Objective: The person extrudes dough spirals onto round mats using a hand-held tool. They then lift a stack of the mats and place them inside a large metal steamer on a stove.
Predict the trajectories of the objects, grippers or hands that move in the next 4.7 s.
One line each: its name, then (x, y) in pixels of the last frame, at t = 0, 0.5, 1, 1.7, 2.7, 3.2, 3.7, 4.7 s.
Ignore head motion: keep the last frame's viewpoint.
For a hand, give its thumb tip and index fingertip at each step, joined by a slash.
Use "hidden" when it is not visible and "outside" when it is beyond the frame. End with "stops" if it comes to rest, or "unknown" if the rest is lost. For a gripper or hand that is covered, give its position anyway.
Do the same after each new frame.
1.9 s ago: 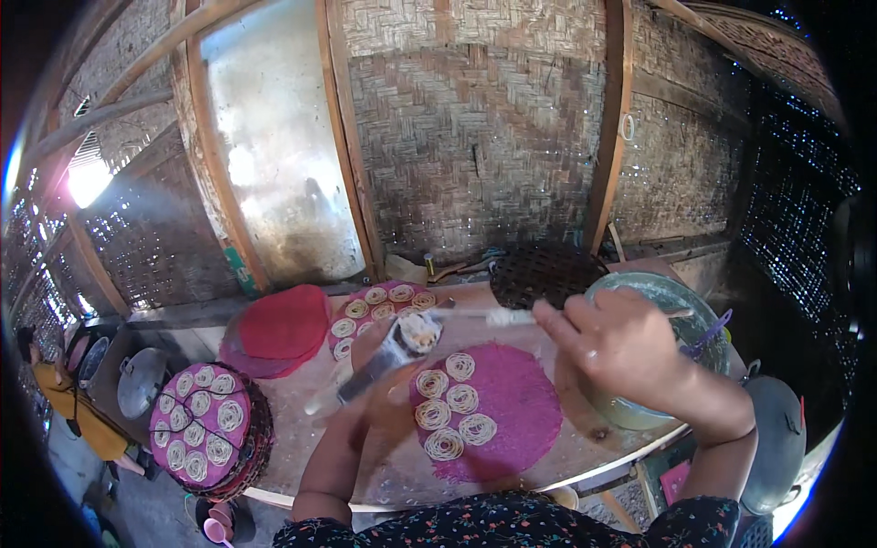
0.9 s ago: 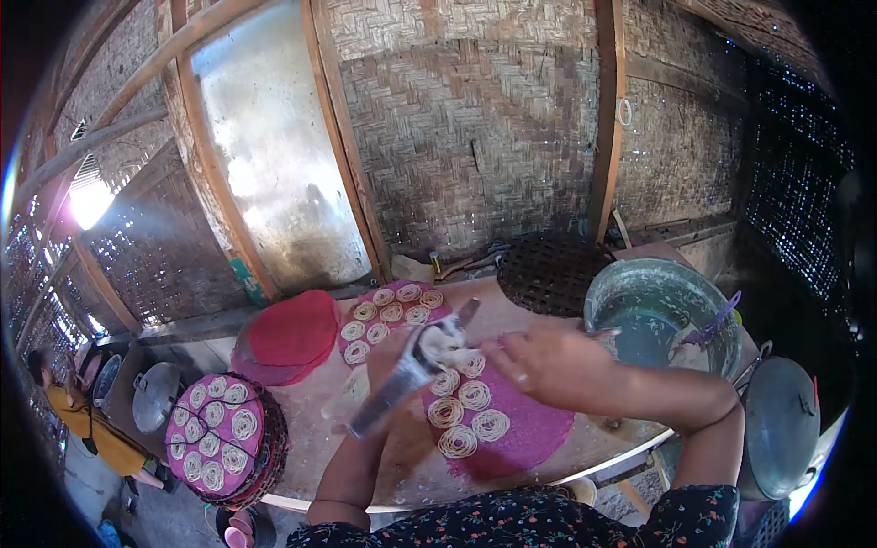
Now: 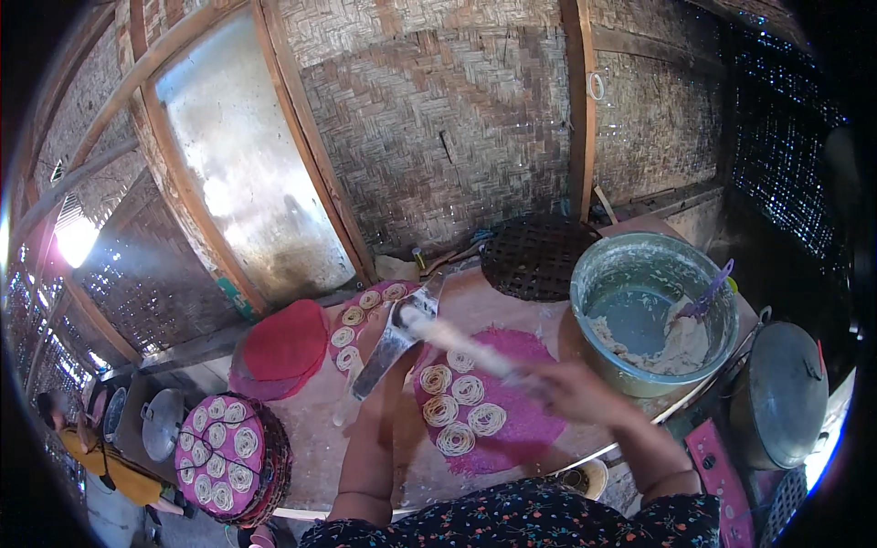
dark-handled dough press with brass barrel: (410, 319) (355, 311) (448, 382) (485, 448) (514, 414) (509, 414) (512, 421) (539, 405)
pale wooden plunger with white piston: (348, 395) (452, 383) (574, 360) (513, 416) (533, 391) (529, 391) (532, 401) (560, 388)
wooden dough spatula: (482, 356) (693, 361) stops
left hand: (444, 347)/(431, 321) (369, 318)/(373, 316) (456, 395)/(454, 380) (503, 479)/(507, 430) (436, 351)/(464, 342) (420, 352)/(450, 340) (428, 363)/(453, 360) (468, 341)/(487, 337)
right hand: (549, 380)/(532, 359) (605, 360)/(591, 351) (581, 359)/(558, 352) (557, 458)/(533, 419) (571, 408)/(568, 433) (575, 415)/(574, 427) (576, 422)/(578, 442) (594, 401)/(600, 431)

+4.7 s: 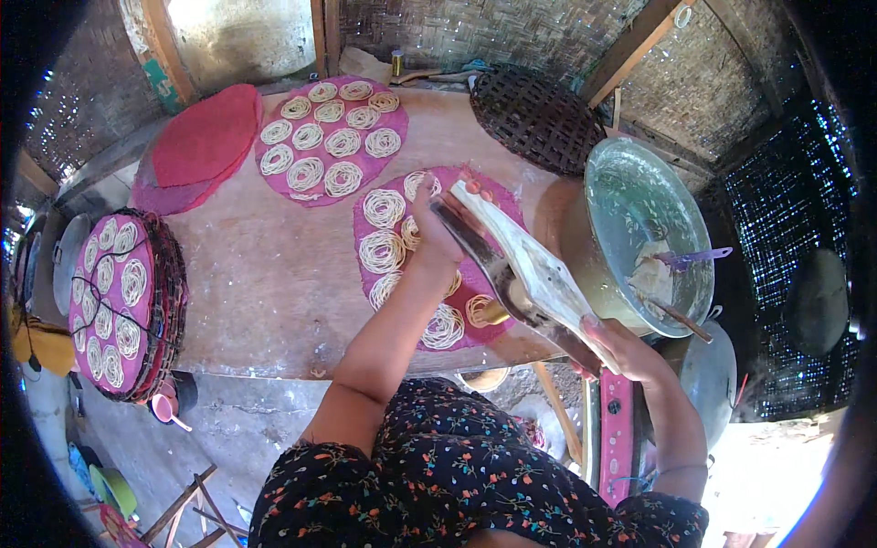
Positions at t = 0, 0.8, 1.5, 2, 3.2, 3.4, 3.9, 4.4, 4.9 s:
dark-handled dough press with brass barrel: (511, 290) (508, 277) (493, 239) (495, 224) (468, 204) (459, 196) (459, 189) (449, 193) (534, 258)
pale wooden plunger with white piston: (544, 278) (528, 265) (514, 221) (518, 211) (486, 187) (476, 182) (479, 175) (469, 182) (555, 234)
left hand: (431, 173)/(461, 176) (431, 169)/(457, 178) (420, 129)/(442, 139) (416, 116)/(438, 124) (392, 110)/(409, 120) (387, 106)/(400, 116) (385, 101)/(393, 110) (386, 117)/(391, 127) (406, 296)/(404, 275)
right hand: (588, 314)/(570, 347) (566, 307)/(558, 329) (554, 254)/(549, 289) (565, 239)/(565, 280) (527, 205)/(538, 247) (520, 206)/(527, 235) (522, 197)/(530, 226) (507, 201)/(516, 224) (584, 269)/(546, 290)

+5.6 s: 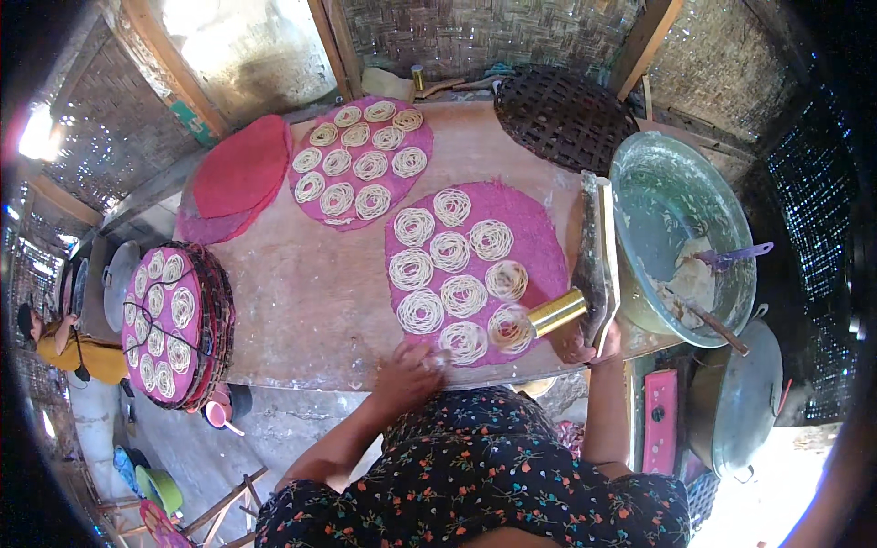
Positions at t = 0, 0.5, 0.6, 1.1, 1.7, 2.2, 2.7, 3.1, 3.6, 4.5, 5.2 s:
dark-handled dough press with brass barrel: (585, 290) (569, 292) (543, 291) hidden hidden (595, 223) (602, 238) (420, 346) (486, 343) (256, 153) (237, 224)
pale wooden plunger with white piston: (607, 267) (588, 269) (560, 264) hidden hidden (624, 187) (630, 198) (419, 318) (448, 372) (529, 131) (315, 261)
wooden dough spatula: (710, 321) (710, 321) (710, 321) (710, 321) (710, 321) (710, 321) (710, 321) (710, 321) (710, 321) (710, 321) (737, 283)
round pink mesh mat: (477, 274) (426, 291) (426, 291) (423, 276) (478, 279) (487, 282) (472, 282) stops
left hand: (438, 377)/(442, 365) (330, 287)/(313, 262) (376, 300)/(357, 258) unknown
right hand: (615, 311)/(579, 341) (601, 307)/(562, 333) (587, 302)/(547, 326) (507, 235)/(516, 225) (547, 290)/(546, 272) (614, 282)/(601, 274) (627, 295)/(601, 291) (504, 362)/(507, 323) (475, 406)/(420, 355) (656, 162)/(638, 141) (745, 293)/(745, 296)

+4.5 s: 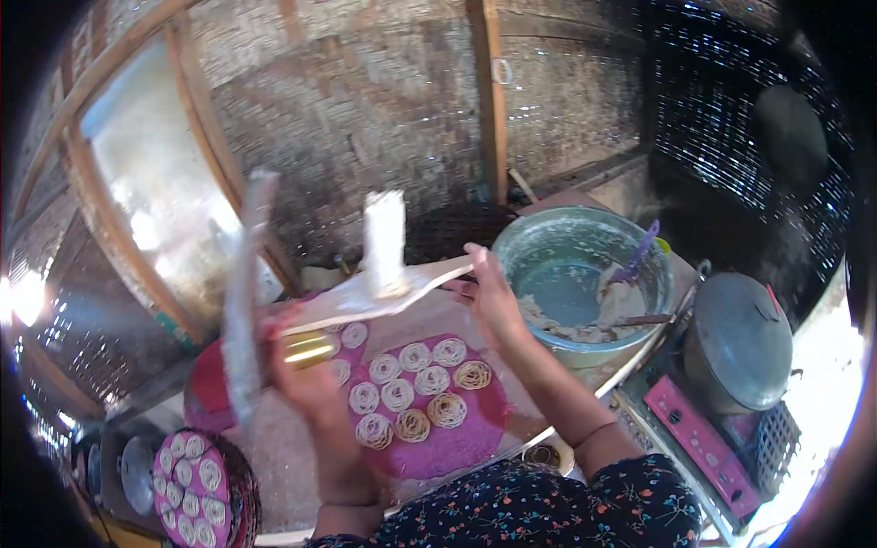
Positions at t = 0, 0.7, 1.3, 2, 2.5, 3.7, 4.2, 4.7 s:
dark-handled dough press with brass barrel: (249, 342) (242, 401) (238, 406) (279, 377) (383, 351) (344, 343) (313, 326) (312, 324)
pale wooden plunger with white piston: (384, 289) (307, 421) (311, 422) (321, 403) hidden (271, 413) hidden hidden
wooden dough spatula: (628, 323) (644, 275) (625, 308) (608, 284) (455, 327) (398, 346) (362, 352) (510, 275)
left hand: (271, 351)/(276, 324) (266, 395)/(262, 394) (263, 399)/(252, 394) (309, 373)/(295, 361) (391, 364)/(378, 336) (351, 352)/(336, 336) (349, 350)/(333, 333) (331, 325)/(314, 308)
right hand: (486, 255)/(476, 248) (657, 277)/(660, 278) (646, 310)/(644, 306) (636, 290)/(635, 284) (512, 318)/(491, 309) (453, 352)/(419, 338) (432, 373)/(407, 347) (573, 306)/(557, 296)

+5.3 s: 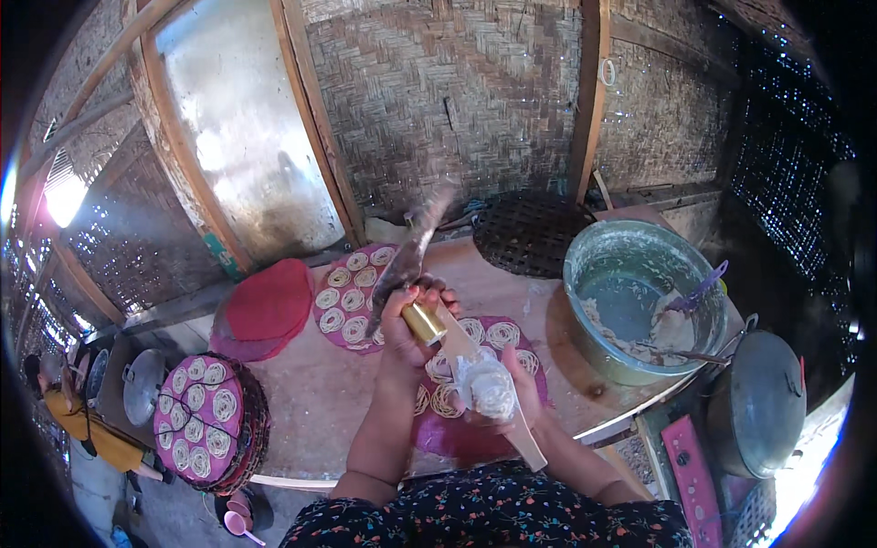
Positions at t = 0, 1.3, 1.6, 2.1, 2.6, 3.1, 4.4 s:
dark-handled dough press with brass barrel: (401, 285) (435, 385) (432, 423) (435, 410) (419, 416) (420, 417) (468, 408)
pale wooden plunger with white piston: (482, 384) (529, 347) (477, 364) (449, 379) (427, 386) (426, 390) (482, 386)
left hand: (406, 292)/(415, 292) (397, 384)/(401, 315) (283, 289)/(373, 233) (348, 342)/(369, 333) (324, 348)/(340, 346) (328, 353)/(344, 354) (372, 341)/(394, 345)
right hand: (509, 350)/(460, 369) (573, 428)/(501, 417) (584, 388)/(487, 456) (500, 401)/(491, 421) (492, 419)/(490, 424) (484, 418)/(486, 423) (542, 416)/(542, 422)

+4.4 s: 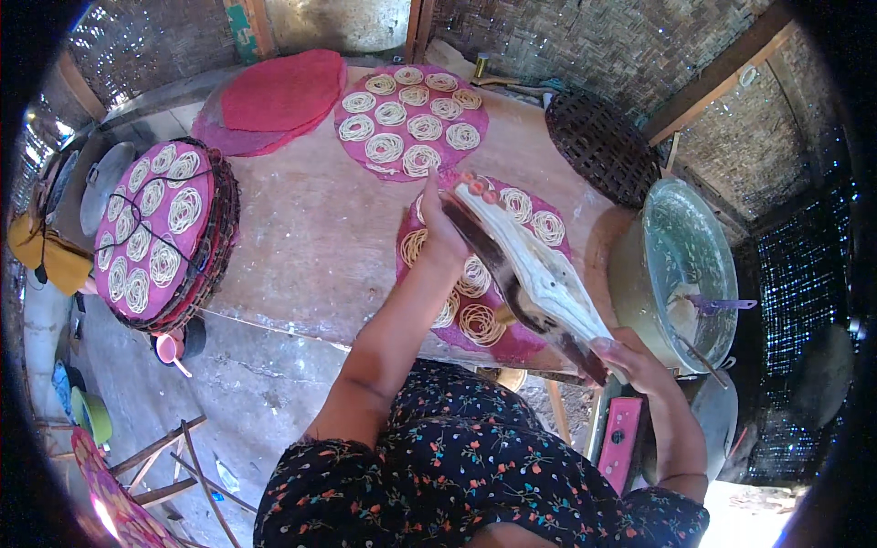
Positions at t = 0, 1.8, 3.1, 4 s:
dark-handled dough press with brass barrel: (519, 299) (560, 311) (591, 291) (550, 265)
pale wooden plunger with white piston: (548, 281) (588, 303) (615, 274) (576, 253)
left hand: (428, 167)/(458, 183) (491, 173)/(518, 198) (533, 158)/(553, 179) (486, 96)/(508, 134)
right hand: (596, 346)/(576, 349) (624, 351)/(602, 367) (646, 310)/(633, 345) (595, 326)/(581, 311)

